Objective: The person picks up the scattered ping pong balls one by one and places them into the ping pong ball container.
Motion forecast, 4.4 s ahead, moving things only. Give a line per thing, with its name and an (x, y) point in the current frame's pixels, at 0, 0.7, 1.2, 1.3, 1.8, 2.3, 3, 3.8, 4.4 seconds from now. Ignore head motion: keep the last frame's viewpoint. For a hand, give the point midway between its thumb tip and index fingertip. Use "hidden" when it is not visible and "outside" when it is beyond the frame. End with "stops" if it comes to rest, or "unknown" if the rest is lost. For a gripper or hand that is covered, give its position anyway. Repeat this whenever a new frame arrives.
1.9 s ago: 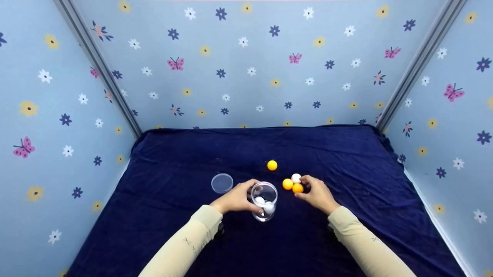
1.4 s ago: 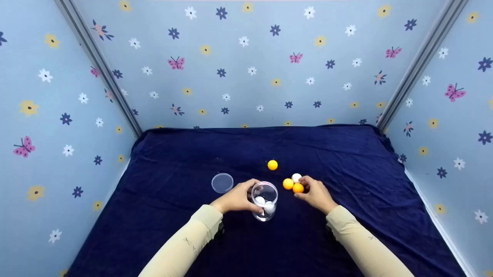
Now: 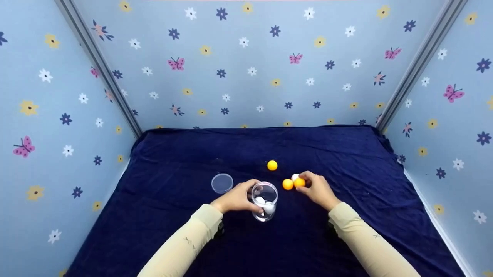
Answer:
orange ping pong ball: (300, 183) (297, 179) (295, 178) (294, 177) (290, 177) (287, 178) (281, 181) (272, 185) (267, 190)
right hand: (292, 179) (289, 176) (287, 175) (287, 175) (284, 175) (280, 176) (275, 178) (265, 182) (261, 187)

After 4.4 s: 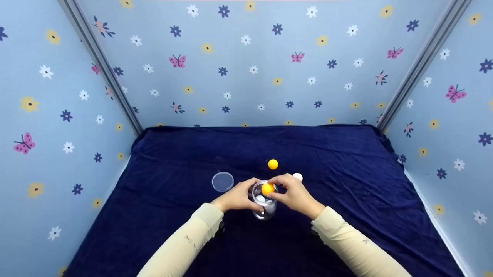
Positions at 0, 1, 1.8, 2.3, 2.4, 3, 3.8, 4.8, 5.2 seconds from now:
orange ping pong ball: (267, 189) (267, 192) (263, 208) stops
right hand: (262, 186) (261, 189) (264, 187) (276, 175) (278, 174) (288, 171) stops

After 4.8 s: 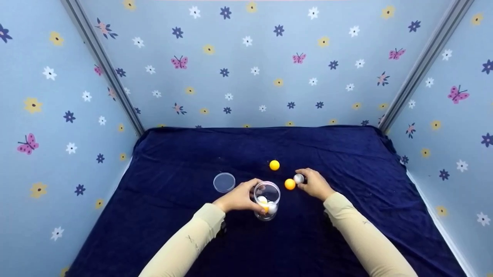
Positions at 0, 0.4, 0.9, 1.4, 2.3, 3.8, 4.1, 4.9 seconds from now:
white ping pong ball: (299, 178) (299, 179) (299, 176) (298, 172) (296, 171) (287, 176) (283, 179) (273, 186)
right hand: (292, 175) (290, 174) (291, 172) (292, 168) (288, 167) (280, 173) (276, 176) (266, 183)

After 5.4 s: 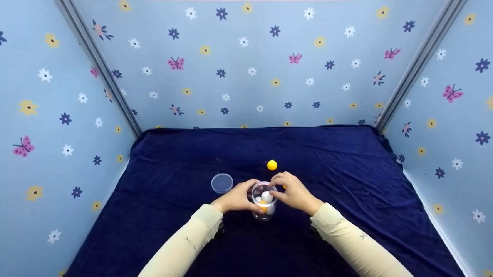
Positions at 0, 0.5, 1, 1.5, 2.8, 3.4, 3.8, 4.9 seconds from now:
right hand: (263, 186) (267, 181) (275, 176) (277, 176) (281, 175) (282, 176) (282, 178) (280, 180)

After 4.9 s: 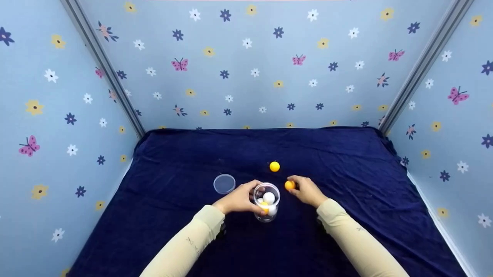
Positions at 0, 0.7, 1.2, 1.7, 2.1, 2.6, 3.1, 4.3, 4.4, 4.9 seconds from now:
orange ping pong ball: (290, 185) (291, 182) (289, 178) (287, 177) (284, 177) (279, 179) (272, 184) (262, 194) stops
right hand: (283, 181) (285, 177) (283, 175) (280, 174) (277, 173) (272, 176) (265, 180) (258, 189) (259, 189) (261, 183)

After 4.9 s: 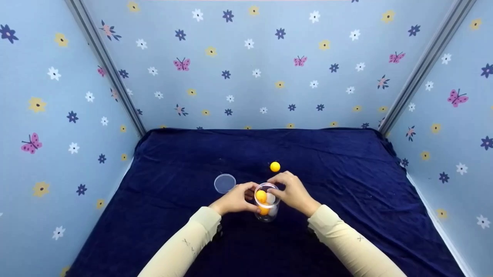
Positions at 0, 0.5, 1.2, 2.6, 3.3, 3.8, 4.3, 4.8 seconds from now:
right hand: (262, 183) (271, 174) (275, 169) (274, 161) (271, 162) stops

